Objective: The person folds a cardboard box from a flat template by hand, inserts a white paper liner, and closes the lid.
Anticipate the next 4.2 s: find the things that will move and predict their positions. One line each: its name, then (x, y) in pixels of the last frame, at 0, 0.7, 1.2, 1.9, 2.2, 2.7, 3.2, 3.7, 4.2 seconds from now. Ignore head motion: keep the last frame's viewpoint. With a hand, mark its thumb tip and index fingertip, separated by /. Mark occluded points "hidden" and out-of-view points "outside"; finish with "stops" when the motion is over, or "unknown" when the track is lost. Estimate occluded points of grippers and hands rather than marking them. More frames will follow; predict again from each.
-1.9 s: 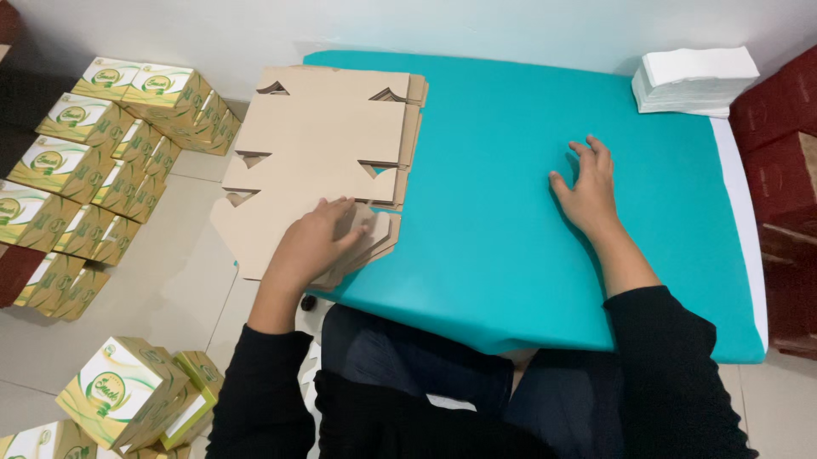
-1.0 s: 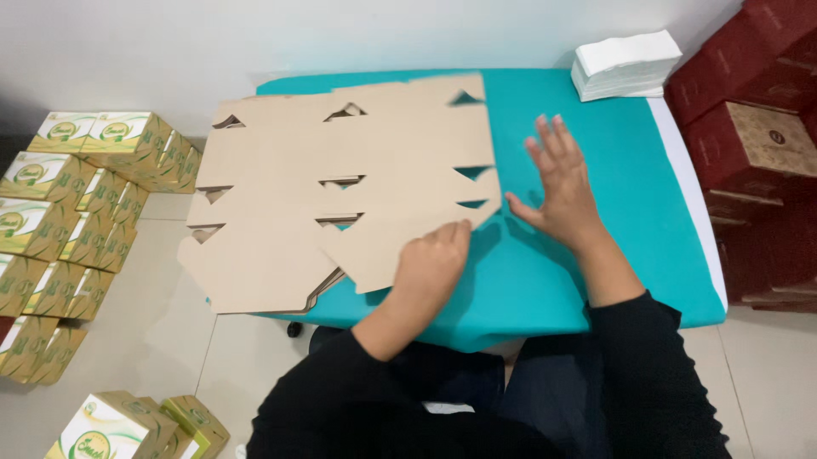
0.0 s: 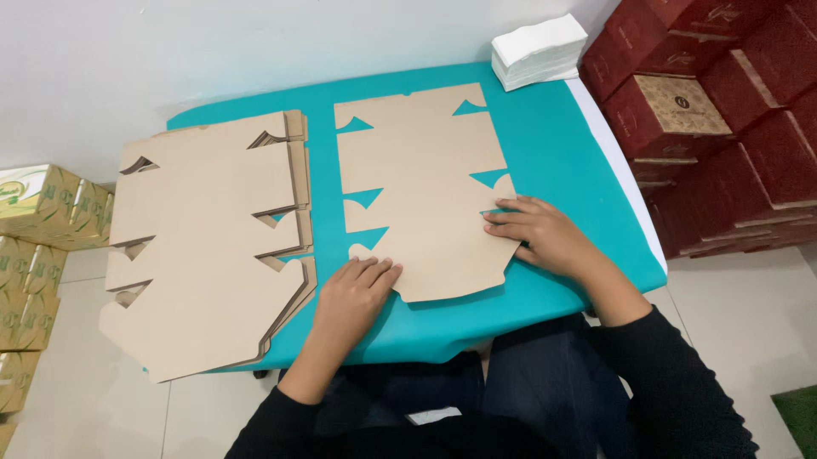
cardboard box template with red printed side: (425, 189) (420, 159) (415, 159) (418, 157) (417, 157) (417, 156) (417, 155) (427, 153) (426, 154)
left hand: (388, 280)/(397, 270) (394, 182)/(368, 156) (401, 200)/(384, 171) (408, 217)/(386, 177) (404, 218)/(386, 178) (400, 218)/(384, 179) (399, 232)/(354, 173) (378, 194)/(361, 182) (370, 187)/(361, 167)
right hand: (506, 248)/(490, 233) (474, 179)/(481, 157) (444, 208)/(430, 191) (442, 238)/(426, 220) (475, 227)/(462, 211) (414, 229)/(401, 209) (456, 220)/(452, 179) (505, 182)/(512, 159) (488, 193)/(490, 188)

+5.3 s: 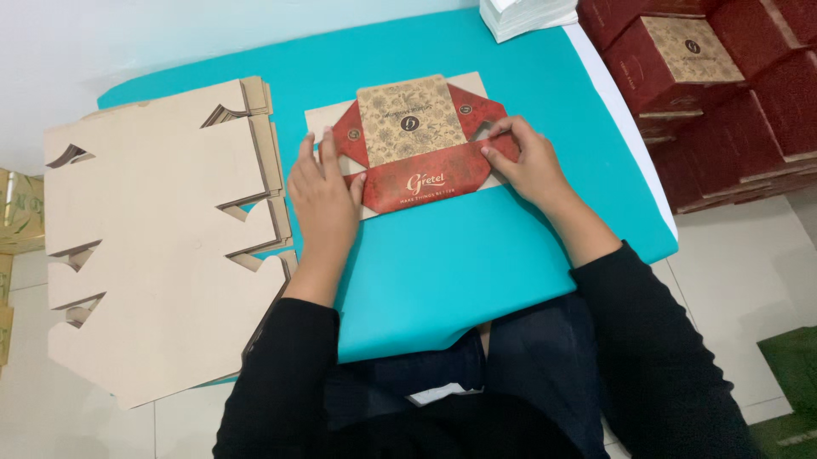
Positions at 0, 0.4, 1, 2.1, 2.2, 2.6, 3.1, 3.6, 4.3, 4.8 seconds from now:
cardboard box template with red printed side: (411, 145) (410, 146) (409, 145) (409, 143) (411, 139) (412, 126) (414, 113) (413, 137) stops
left hand: (361, 175)/(326, 131) (397, 195)/(392, 175) (405, 205)/(394, 176) (397, 220)/(346, 148) (397, 223)/(347, 144) (381, 189)/(299, 105) (327, 153)/(306, 151) (363, 181)/(326, 135) (410, 213)/(386, 168) (405, 231)/(384, 171)
right hand: (483, 153)/(489, 134) (484, 158)/(481, 138) (424, 227)/(411, 201) (483, 200)/(487, 181) (486, 191)/(488, 168) (494, 150)/(496, 128) (493, 110)/(497, 77) (466, 140)/(493, 104) (444, 205)/(428, 182) (449, 241)/(440, 213)

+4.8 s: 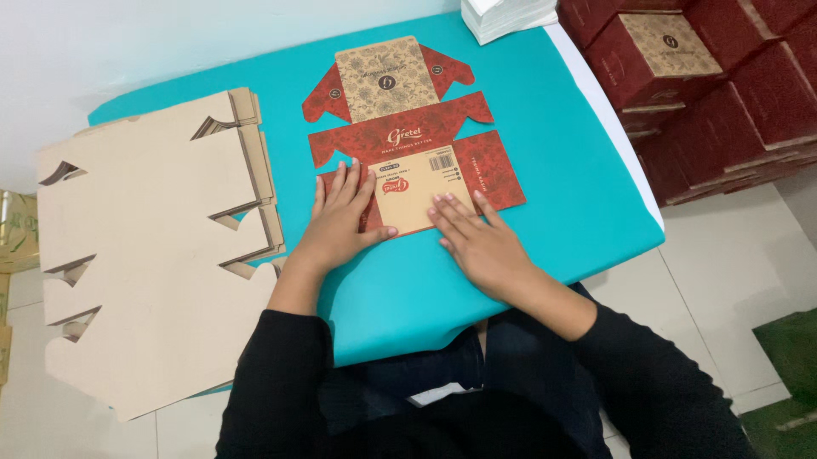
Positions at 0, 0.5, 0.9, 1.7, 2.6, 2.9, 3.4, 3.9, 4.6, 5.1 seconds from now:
cardboard box template with red printed side: (405, 142) (404, 145) (406, 142) (407, 153) (415, 138) (432, 209) (435, 201) (434, 167) (438, 160) (437, 156)
left hand: (397, 233)/(374, 175) (401, 242)/(374, 176) (369, 168)/(349, 141) (351, 109)/(321, 119) (338, 170)/(316, 144) (360, 275)/(361, 271) (343, 295)/(366, 265) (344, 250)/(364, 226) (346, 239)/(358, 228) (358, 229)/(350, 214)
right hand: (440, 241)/(430, 214) (476, 235)/(468, 209) (486, 210)/(481, 190) (490, 204)/(503, 172) (556, 111)/(540, 93) (448, 180)/(434, 158) (443, 192)/(449, 158) (434, 176)/(477, 155) (424, 211)/(407, 202) (394, 216)/(403, 212)

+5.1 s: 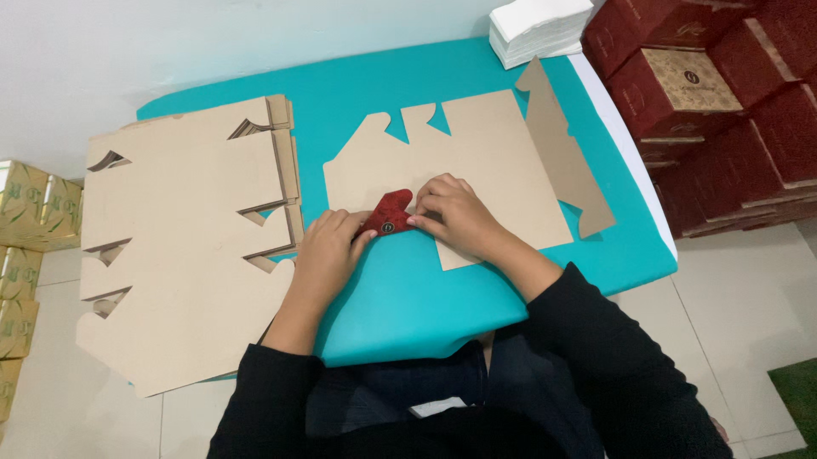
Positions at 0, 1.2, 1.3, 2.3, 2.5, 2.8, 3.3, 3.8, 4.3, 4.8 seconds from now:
left hand: (376, 233)/(370, 218) (353, 236)/(350, 204) (353, 237)/(349, 205) (431, 233)/(424, 214) (438, 249)/(427, 214) (442, 240)/(429, 210) (434, 213)/(422, 196) (433, 218)/(428, 208) (380, 403)/(382, 373) (439, 419)/(457, 405)
right hand: (411, 224)/(420, 221) (429, 233)/(414, 227) (435, 233)/(423, 228) (492, 200)/(467, 196) (492, 199)/(467, 195) (491, 202)/(467, 196) (465, 212)/(468, 210) (463, 212)/(465, 203) (468, 215)/(454, 216) (469, 216)/(453, 217)

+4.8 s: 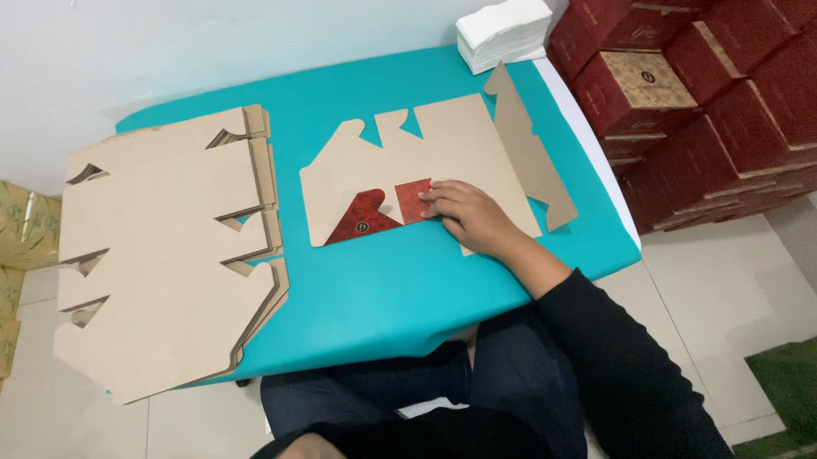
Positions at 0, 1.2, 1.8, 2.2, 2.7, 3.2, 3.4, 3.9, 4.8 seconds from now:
left hand: (403, 401)/(421, 387) (479, 247)/(466, 200) (470, 233)/(448, 181) (480, 257)/(461, 208) (485, 257)/(459, 208) (484, 257)/(460, 208) (491, 246)/(464, 206) (538, 245)/(520, 193) (548, 232)/(531, 192)
right hand: (443, 214)/(427, 216) (544, 214)/(528, 188) (519, 186)/(527, 185) (514, 189)/(510, 176) (480, 224)/(465, 204) (544, 202)/(527, 190) (588, 201)/(572, 173) (569, 192)/(566, 181) (550, 203)/(540, 185)

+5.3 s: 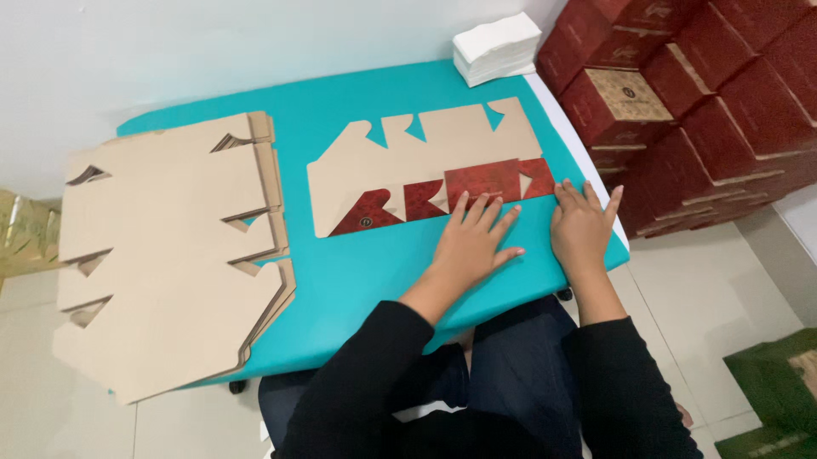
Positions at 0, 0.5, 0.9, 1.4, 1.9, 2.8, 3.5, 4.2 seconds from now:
cardboard box template with red printed side: (429, 166) (428, 165) (424, 167) (407, 215) (396, 201) (386, 177) (375, 174) (368, 174)
left hand: (520, 249)/(514, 205) (365, 234)/(351, 217) (372, 239)/(362, 237) (476, 357)/(466, 302) (439, 310)/(422, 268) (429, 276)/(427, 260) (432, 276)/(426, 268) (409, 271)/(414, 255)
right hand: (561, 204)/(556, 186) (535, 190)/(542, 159) (508, 193)/(522, 163) (440, 232)/(442, 193) (477, 202)/(465, 182) (459, 275)/(450, 249) (462, 268)/(459, 258) (438, 266)/(436, 263)

